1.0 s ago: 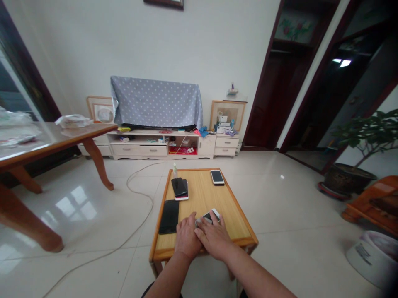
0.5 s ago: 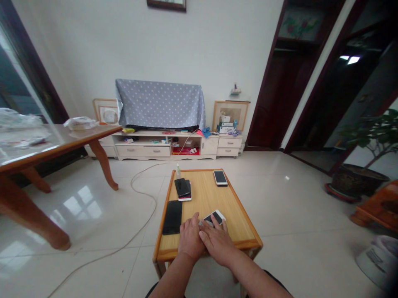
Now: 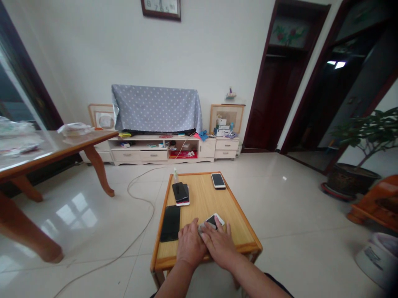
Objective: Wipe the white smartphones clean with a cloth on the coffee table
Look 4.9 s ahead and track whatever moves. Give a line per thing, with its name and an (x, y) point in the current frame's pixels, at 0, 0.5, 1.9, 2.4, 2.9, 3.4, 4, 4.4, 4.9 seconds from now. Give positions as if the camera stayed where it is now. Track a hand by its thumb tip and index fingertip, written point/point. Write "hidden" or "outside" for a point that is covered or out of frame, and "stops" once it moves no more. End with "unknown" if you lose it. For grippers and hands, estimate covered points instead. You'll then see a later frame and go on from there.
small grey cleaning cloth: (201, 228) (213, 220) (227, 216) (226, 229) (222, 227) (220, 233) (220, 221) stops
left hand: (201, 238)/(197, 220) (204, 237)/(199, 220) (212, 235)/(206, 222) (206, 231)/(207, 222) (216, 233)/(208, 221) (219, 236)/(207, 221) (215, 238)/(208, 220) (216, 239)/(204, 223) (209, 239)/(201, 226)
right hand: (206, 232)/(201, 225) (212, 226)/(207, 222) (227, 223)/(223, 219) (229, 228)/(229, 232) (227, 229)/(224, 227) (223, 234)/(223, 232) (226, 221)/(223, 221) (221, 223)/(220, 226) (224, 221)/(219, 223)

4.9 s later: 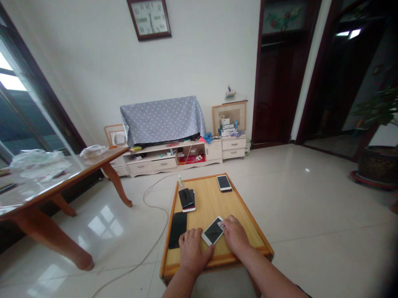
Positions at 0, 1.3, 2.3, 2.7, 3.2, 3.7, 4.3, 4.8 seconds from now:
small grey cleaning cloth: (221, 224) (210, 224) (204, 235) (210, 236) (213, 236) (220, 226) (217, 220) (219, 218)
right hand: (226, 226)/(222, 228) (212, 236)/(206, 228) (208, 242)/(203, 233) (212, 244)/(207, 235) (217, 244)/(212, 236) (220, 236)/(216, 229) (219, 228)/(217, 219) (221, 227)/(218, 217)

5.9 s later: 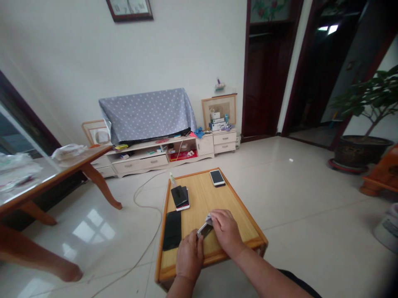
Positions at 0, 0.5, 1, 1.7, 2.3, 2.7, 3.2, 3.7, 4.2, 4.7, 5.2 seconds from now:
small grey cleaning cloth: (209, 219) (211, 220) (210, 225) (218, 221) (218, 222) (216, 223) (216, 219) (218, 221) (215, 224) (218, 230) (216, 227)
left hand: (200, 238)/(200, 233) (200, 238)/(200, 234) (201, 238)/(201, 235) (201, 237)/(201, 234) (201, 237)/(201, 234) (201, 237)/(201, 235) (201, 237)/(201, 235) (202, 236)/(202, 234) (199, 236)/(198, 228) (198, 236)/(196, 225) (199, 236)/(199, 229)
right hand: (216, 217)/(210, 215) (217, 212)/(213, 213) (214, 217)/(211, 222) (220, 211)/(216, 216) (219, 212)/(216, 216) (217, 213)/(214, 218) (216, 209)/(213, 213) (220, 215)/(219, 219) (215, 214)/(213, 217) (218, 218)/(221, 224) (219, 218)/(219, 219)

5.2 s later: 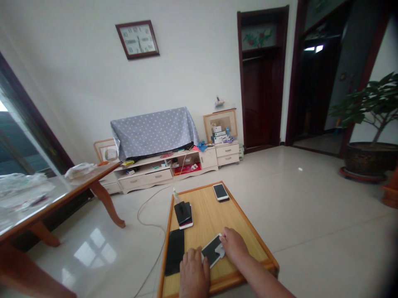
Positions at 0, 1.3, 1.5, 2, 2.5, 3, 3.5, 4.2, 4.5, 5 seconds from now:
small grey cleaning cloth: (220, 249) (216, 252) (214, 254) (207, 268) (215, 245) (212, 244) (212, 245) (211, 246) (218, 239) (211, 258)
left hand: (202, 259)/(202, 251) (213, 268)/(204, 251) (211, 270)/(203, 251) (209, 272)/(202, 251) (210, 269)/(202, 252) (209, 271)/(202, 252) (204, 268)/(201, 251) (209, 269)/(201, 251) (211, 268)/(202, 251) (207, 269)/(203, 251)
right hand: (223, 238)/(223, 240) (215, 263)/(214, 265) (214, 266)/(211, 258) (211, 274)/(206, 261) (214, 260)/(212, 249) (212, 256)/(211, 245) (205, 264)/(199, 252) (213, 257)/(210, 247) (220, 254)/(217, 245) (213, 265)/(208, 256)

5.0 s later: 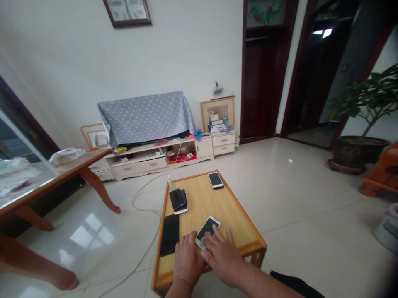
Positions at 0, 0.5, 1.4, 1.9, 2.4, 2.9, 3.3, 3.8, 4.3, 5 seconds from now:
small grey cleaning cloth: (205, 239) (202, 234) (208, 228) (208, 220) (212, 224) (198, 234) (198, 240) (198, 242) (212, 223) (205, 231)
right hand: (206, 246)/(202, 238) (204, 241)/(200, 234) (211, 236)/(206, 230) (209, 232)/(206, 226) (213, 231)/(211, 224) (198, 246)/(195, 234) (199, 251)/(197, 245) (197, 248)/(195, 244) (212, 233)/(211, 228) (206, 240)/(204, 234)

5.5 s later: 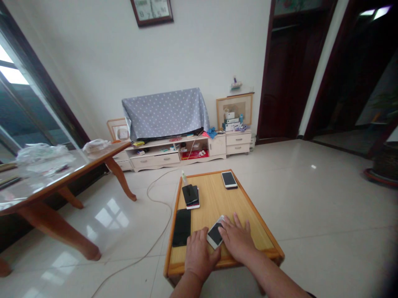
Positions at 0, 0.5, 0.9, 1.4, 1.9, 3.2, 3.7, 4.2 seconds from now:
white smartphone: (217, 233) (220, 230) (219, 232) (222, 231) (224, 227) (223, 224) (223, 226) (225, 229)
small grey cleaning cloth: (221, 220) (211, 230) (224, 219) (226, 228) (239, 216) (221, 222) (229, 217) (233, 222)
left hand: (217, 248)/(209, 231) (211, 247)/(208, 231) (217, 247)/(212, 235) (218, 244)/(213, 236) (220, 242)/(217, 235) (216, 240)/(217, 235) (217, 241)/(218, 233) (223, 246)/(219, 234)
right hand: (220, 232)/(218, 225) (213, 236)/(208, 228) (226, 233)/(223, 222) (229, 240)/(224, 230) (235, 217)/(233, 216) (224, 224)/(221, 226) (232, 219)/(229, 220) (236, 223)/(235, 221)

